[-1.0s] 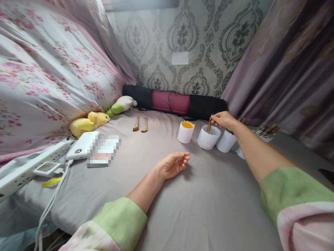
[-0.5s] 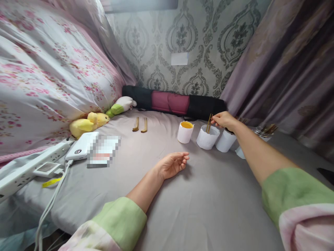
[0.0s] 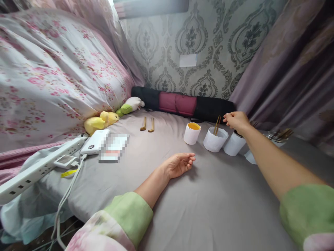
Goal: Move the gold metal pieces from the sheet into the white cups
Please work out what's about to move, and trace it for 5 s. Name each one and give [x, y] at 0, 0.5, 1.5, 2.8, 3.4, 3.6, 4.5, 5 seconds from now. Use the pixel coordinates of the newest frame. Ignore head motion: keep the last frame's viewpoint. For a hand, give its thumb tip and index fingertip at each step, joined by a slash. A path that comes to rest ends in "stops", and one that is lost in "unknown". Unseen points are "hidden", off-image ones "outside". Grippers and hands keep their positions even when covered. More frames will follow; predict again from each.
left hand: [191, 156]/[194, 155] [191, 156]/[194, 155] [193, 157]/[195, 156] [157, 133]/[157, 132] [153, 131]/[154, 130] stops
right hand: [226, 115]/[222, 118] [232, 115]/[228, 120] [204, 149]/[201, 157] [202, 151]/[199, 158] stops

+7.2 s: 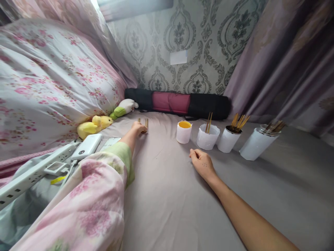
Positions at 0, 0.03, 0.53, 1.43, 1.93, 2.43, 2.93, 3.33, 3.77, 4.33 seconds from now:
gold metal fork: [147, 124] [147, 124] [148, 124] [153, 128] [156, 130] [163, 133] [167, 135] [169, 136] [174, 136] [185, 138]
left hand: [147, 129]/[145, 128] [147, 129]/[145, 128] [150, 126]/[149, 125] [156, 131]/[156, 128] [161, 136]/[161, 131] [169, 140]/[170, 138] [175, 146]/[176, 143] [177, 149]/[177, 145] [181, 153]/[183, 149] [187, 160]/[190, 156]

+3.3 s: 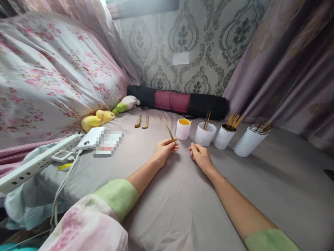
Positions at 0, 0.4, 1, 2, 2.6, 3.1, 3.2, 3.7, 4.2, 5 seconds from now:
gold metal fork: [170, 131] [175, 131] [184, 133] [194, 142] [194, 144] [194, 143] [193, 143] [193, 143] [193, 141] [194, 144]
left hand: [176, 143]/[177, 140] [181, 146]/[182, 143] [186, 152]/[189, 150] [190, 160]/[196, 158] [191, 162]/[197, 160] [192, 161]/[196, 161] [192, 160]/[196, 161] [189, 161]/[194, 160] [187, 161]/[192, 158] [188, 163]/[191, 156]
right hand: [191, 143]/[189, 150] [192, 143]/[188, 150] [194, 141]/[190, 146] stops

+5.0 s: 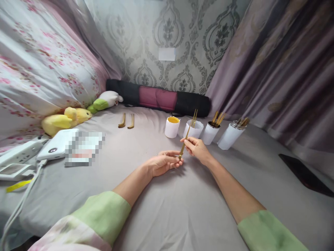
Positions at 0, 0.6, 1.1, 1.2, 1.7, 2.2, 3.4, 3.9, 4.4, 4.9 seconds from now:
gold metal fork: [185, 142] [186, 142] [186, 141] [187, 141] [189, 140] [194, 136] hidden [209, 116] [203, 118] [201, 119]
left hand: [180, 161]/[182, 154] [180, 162]/[181, 155] [180, 162]/[182, 156] [180, 162]/[182, 156] [179, 161]/[180, 155] [175, 154]/[178, 152] [174, 151]/[176, 150] stops
right hand: [184, 140]/[181, 142] [190, 127]/[188, 131] [194, 120]/[193, 124] [196, 119]/[195, 123] [199, 121]/[199, 125] [210, 118]/[209, 121] unknown

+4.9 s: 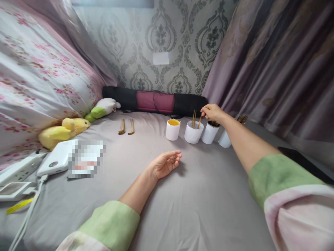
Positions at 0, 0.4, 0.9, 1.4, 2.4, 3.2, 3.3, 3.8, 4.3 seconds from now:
right hand: [201, 109]/[201, 112] [199, 110]/[200, 113] [201, 110]/[201, 114] [196, 113]/[196, 116] [196, 113]/[195, 116] [197, 114]/[197, 117] [198, 114]/[198, 116] [208, 112]/[204, 116] [200, 125]/[199, 132]

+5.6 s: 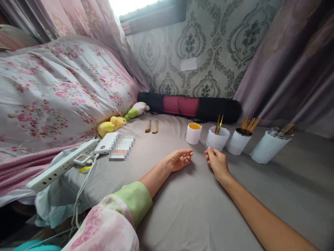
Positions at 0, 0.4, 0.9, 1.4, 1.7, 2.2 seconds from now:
left hand: [191, 151]/[192, 151] [185, 145]/[185, 145] [175, 139]/[174, 139] unknown

